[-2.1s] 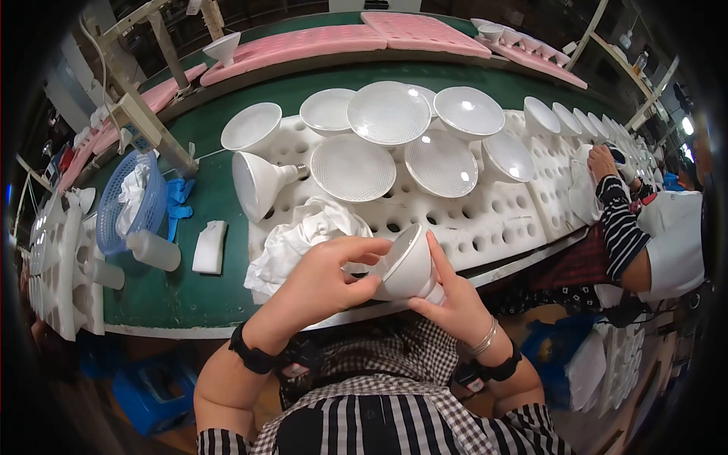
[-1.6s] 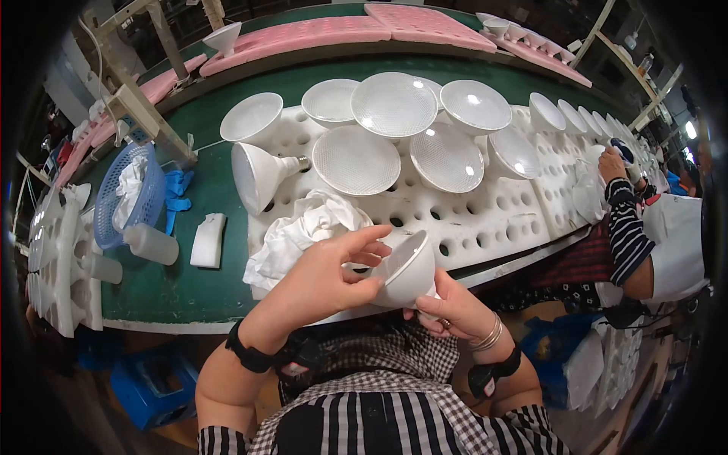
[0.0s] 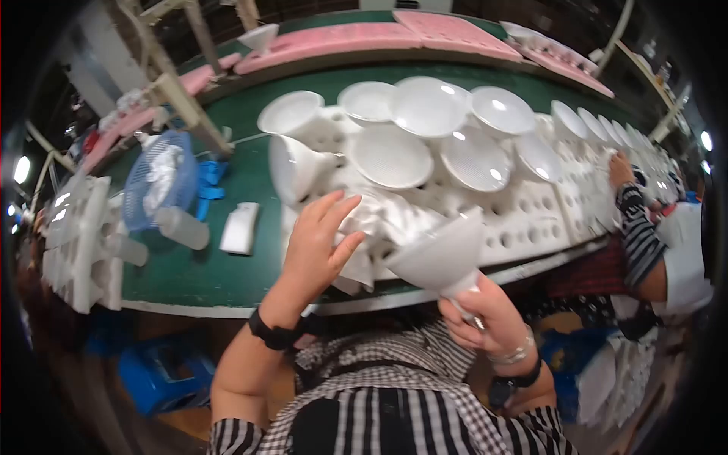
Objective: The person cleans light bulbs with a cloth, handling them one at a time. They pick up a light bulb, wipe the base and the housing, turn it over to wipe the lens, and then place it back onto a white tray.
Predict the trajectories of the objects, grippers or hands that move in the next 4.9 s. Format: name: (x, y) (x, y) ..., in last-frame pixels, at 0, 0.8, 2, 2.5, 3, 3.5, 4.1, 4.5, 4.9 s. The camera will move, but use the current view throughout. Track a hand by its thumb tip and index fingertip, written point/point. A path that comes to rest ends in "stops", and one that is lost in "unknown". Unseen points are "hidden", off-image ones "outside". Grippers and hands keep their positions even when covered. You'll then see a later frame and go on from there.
white reflector light bulb: (444, 262) (371, 239) (366, 245) (370, 242) (378, 234) (384, 237) (375, 248) (367, 231) (364, 226)
white rectangular sponge: (240, 229) (329, 225) (312, 241) (327, 217) (312, 246) (361, 195) (354, 201) (325, 249) (322, 235)
left hand: (348, 228)/(347, 204) (339, 255)/(354, 223) (328, 264)/(330, 245) (337, 239)/(342, 214) (328, 284)/(327, 260) (348, 228)/(359, 204) (327, 227)/(342, 205) (328, 275)/(329, 254) (346, 271)/(350, 240)
right hand: (455, 295)/(440, 279) (397, 251)/(380, 276) (388, 259)/(374, 285) (386, 267)/(376, 287) (414, 250)/(402, 242) (398, 273)/(395, 231) (394, 275)/(389, 238) (395, 267)/(398, 233) (386, 267)/(391, 233)

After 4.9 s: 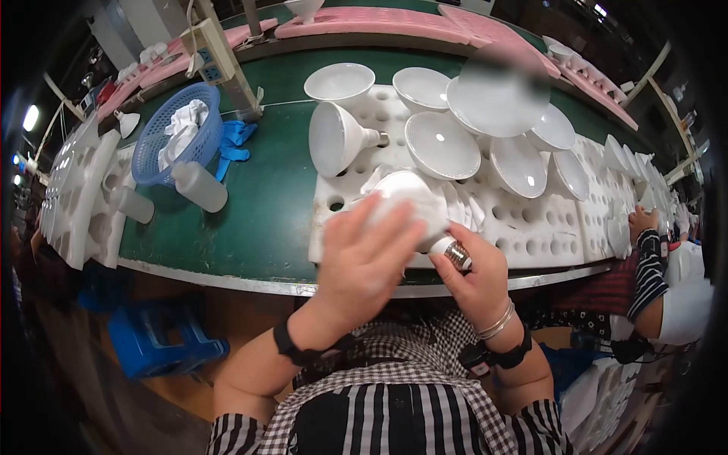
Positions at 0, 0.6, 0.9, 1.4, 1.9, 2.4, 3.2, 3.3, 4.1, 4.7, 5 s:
white reflector light bulb: (416, 212) (415, 221) (407, 207) (400, 225) (402, 220) (413, 226) (491, 257) (495, 251) (462, 252) (443, 248) (447, 247)
crumpled white cloth: (457, 207) (457, 207) (457, 207) (457, 207) (457, 207) (457, 207) (474, 211) (479, 216) (389, 235) (411, 202) (400, 198)
white rectangular sponge: (387, 214) (389, 182) (372, 226) (345, 191) (347, 188) (275, 171) (266, 198) stops
left hand: (392, 255)/(407, 224) (397, 220)/(416, 196) (376, 255)/(390, 236) (351, 221)/(362, 193) (364, 229)/(383, 201) (286, 200)/(279, 173) (500, 265)/(503, 239) (504, 246)/(502, 222) (384, 195)/(390, 182) (433, 204)/(422, 190) (425, 194)/(417, 181)
right hand: (434, 257)/(443, 223) (435, 249)/(442, 218) (444, 238)/(457, 213) (441, 252)/(449, 221) (436, 255)/(447, 222) (458, 262)/(465, 229) (493, 296)/(501, 260) (494, 297)/(502, 259) (458, 298)/(455, 271) (442, 304)/(442, 299) (462, 285)/(467, 257)

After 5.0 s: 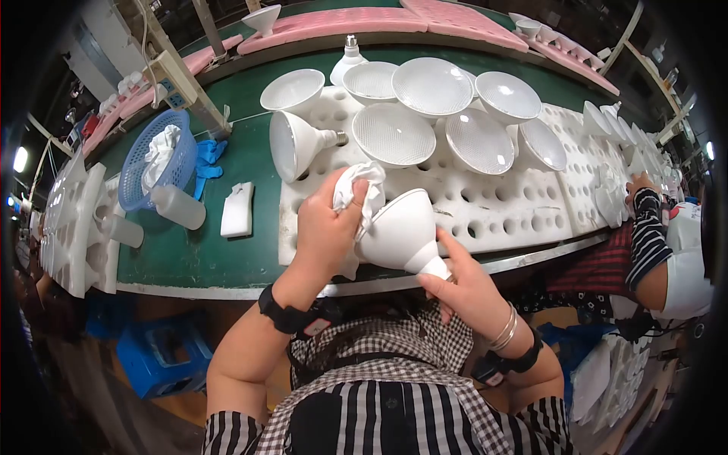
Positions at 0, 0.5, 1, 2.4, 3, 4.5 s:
white reflector light bulb: (406, 235) (418, 217) (417, 228) (361, 184) (355, 202) (390, 240)
crumpled white cloth: (359, 193) (356, 252) (398, 203) (359, 216) (339, 236) (282, 234)
left hand: (370, 185)/(365, 174) (360, 282)/(375, 264) (385, 235)/(407, 204) (353, 224)/(356, 189) (344, 238)/(343, 208) (313, 251)/(293, 215)
right hand: (424, 273)/(431, 244) (457, 232)/(435, 238) (428, 259)/(434, 218) (346, 246)/(345, 220) (342, 248)/(342, 231) (406, 267)/(415, 183)

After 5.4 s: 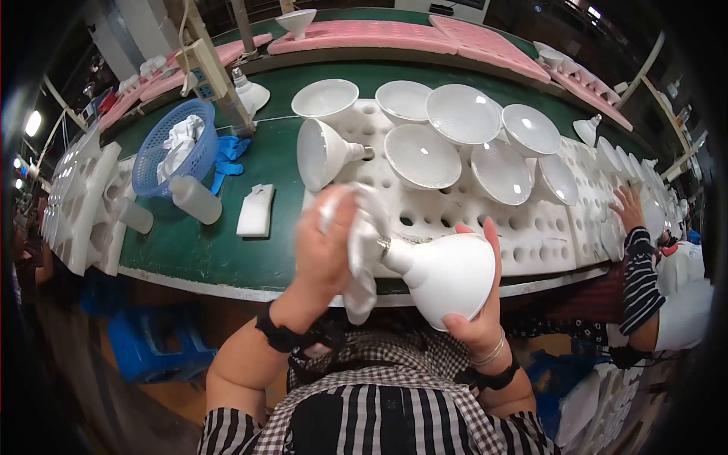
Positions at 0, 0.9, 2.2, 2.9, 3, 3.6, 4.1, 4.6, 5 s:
white reflector light bulb: (446, 275) (424, 254) (393, 248) (389, 246) (389, 249) (428, 265) (433, 275) (420, 289) (426, 285)
crumpled white cloth: (361, 245) (349, 197) (349, 197) (349, 197) (349, 197) (349, 197) (358, 230) (390, 237) (368, 224)
white rectangular sponge: (256, 212) (264, 206) (340, 209) (336, 230) (336, 227) (283, 192) (243, 205) stops
left hand: (356, 205)/(359, 194) (265, 230)/(250, 212) (338, 241)/(349, 213) (344, 256)/(352, 228) (344, 254)/(350, 226) (276, 221)/(272, 197) (353, 243)/(352, 216) (377, 214)/(375, 229) (356, 192)/(354, 171)
right hand: (447, 321)/(484, 220) (441, 269)/(457, 210) (381, 289)/(423, 208) (375, 287)/(427, 201) (379, 288)/(426, 202) (430, 297)/(455, 227) (487, 262)/(435, 246) (457, 273)/(414, 253) (475, 251)/(401, 258)

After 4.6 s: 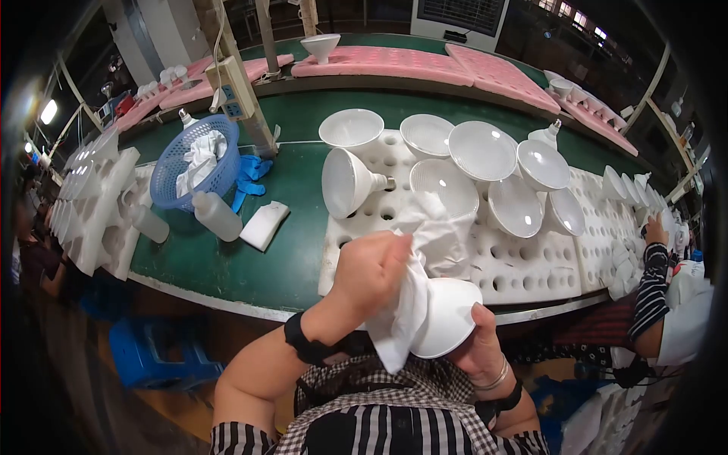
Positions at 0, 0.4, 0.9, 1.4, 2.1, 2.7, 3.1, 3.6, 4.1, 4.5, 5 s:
white reflector light bulb: (441, 315) (439, 312) (450, 306) (480, 296) (453, 321) (468, 310) (424, 276) (416, 284) (254, 94) (288, 115) (301, 118)
crumpled white cloth: (419, 267) (397, 254) (397, 254) (403, 249) (438, 284) (391, 235) stops
left hand: (406, 245)/(402, 259) (387, 224)/(386, 204) (426, 248)/(424, 256) (397, 250)/(400, 224) (449, 241)/(448, 244) (453, 277)/(462, 241) (418, 233)/(442, 246) (422, 245)/(438, 253) (237, 61)/(242, 67) (298, 83)/(295, 82) (307, 89)/(304, 77)
right hand: (477, 300)/(435, 282) (490, 280)/(423, 286) (498, 347)/(482, 270) (544, 290)/(474, 276) (507, 296)/(449, 292) (530, 289)/(462, 287) (534, 329)/(479, 290) (498, 336)/(495, 269) (511, 276)/(514, 252) (511, 269)/(511, 259) (513, 272)/(512, 261)

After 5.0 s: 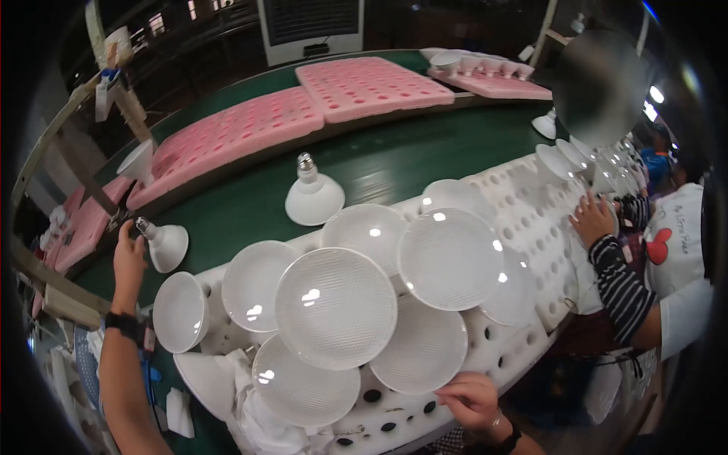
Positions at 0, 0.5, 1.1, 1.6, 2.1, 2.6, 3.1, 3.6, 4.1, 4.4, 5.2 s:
white reflector light bulb: (165, 245) (139, 250) (139, 250) (139, 250) (139, 250) (139, 250) (139, 250) (139, 250) hidden hidden hidden
crumpled white cloth: (271, 421) (271, 421) (271, 421) (271, 421) (271, 421) (271, 421) outside outside outside stops
white rectangular sponge: (179, 412) (179, 412) (179, 412) (179, 412) (179, 412) (179, 412) (179, 412) (179, 412) (179, 412) (175, 409) outside
white reflector light bulb: (209, 381) (209, 381) (208, 380) (207, 375) (180, 429) outside (359, 445) outside (369, 452) (354, 425) (368, 449)
left hand: (138, 237)/(131, 222) (136, 305)/(127, 283) (225, 407)/(170, 357) (217, 404)/(170, 343) outside/(134, 403) outside outside outside (246, 453)/(229, 438) (193, 435)/(175, 421) outside
right hand: (442, 399)/(437, 392) (442, 402)/(434, 393) (436, 399)/(428, 391) (436, 398)/(430, 388) (433, 413)/(427, 402) outside outside/(342, 452) outside/(345, 451) (370, 447)/(323, 441) (335, 442)/(321, 414) outside/(323, 429)

